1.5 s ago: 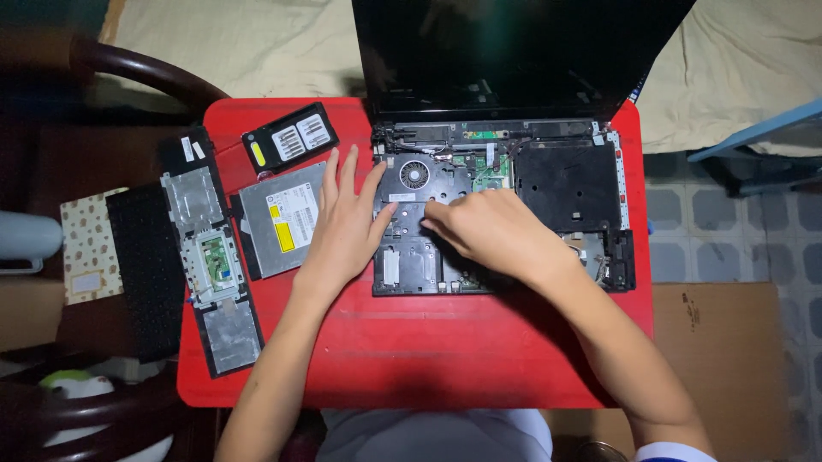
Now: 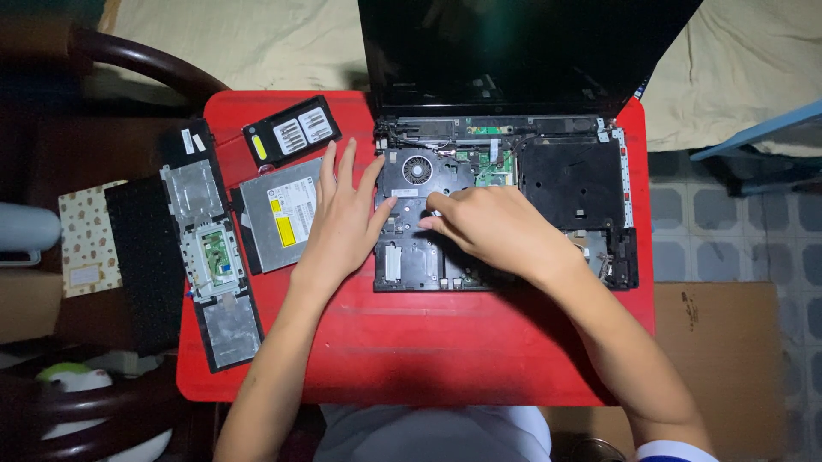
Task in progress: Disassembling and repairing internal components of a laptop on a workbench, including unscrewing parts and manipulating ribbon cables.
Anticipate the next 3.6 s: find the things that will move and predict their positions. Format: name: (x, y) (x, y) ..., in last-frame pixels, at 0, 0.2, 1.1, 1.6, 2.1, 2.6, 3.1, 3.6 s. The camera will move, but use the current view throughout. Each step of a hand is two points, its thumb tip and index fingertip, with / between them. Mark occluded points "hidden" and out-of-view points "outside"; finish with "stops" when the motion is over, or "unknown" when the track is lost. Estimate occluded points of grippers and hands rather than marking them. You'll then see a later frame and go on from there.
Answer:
small silver screwdriver: (434, 213) (434, 213) (433, 217) (434, 214) (415, 210) (415, 212) (393, 217) (387, 223)
left hand: (392, 199)/(382, 161) (392, 199)/(382, 161) (391, 199)/(380, 161) (387, 197)/(376, 158) (388, 198)/(375, 160) (390, 201)/(380, 162) (382, 214)/(384, 165) (387, 201)/(376, 154)
right hand: (432, 221)/(440, 219) (439, 219)/(443, 220) (447, 223)/(440, 218) (447, 223)/(436, 216) (418, 222)/(401, 205) (414, 218)/(415, 217) (411, 220)/(396, 215) (424, 225)/(384, 217)

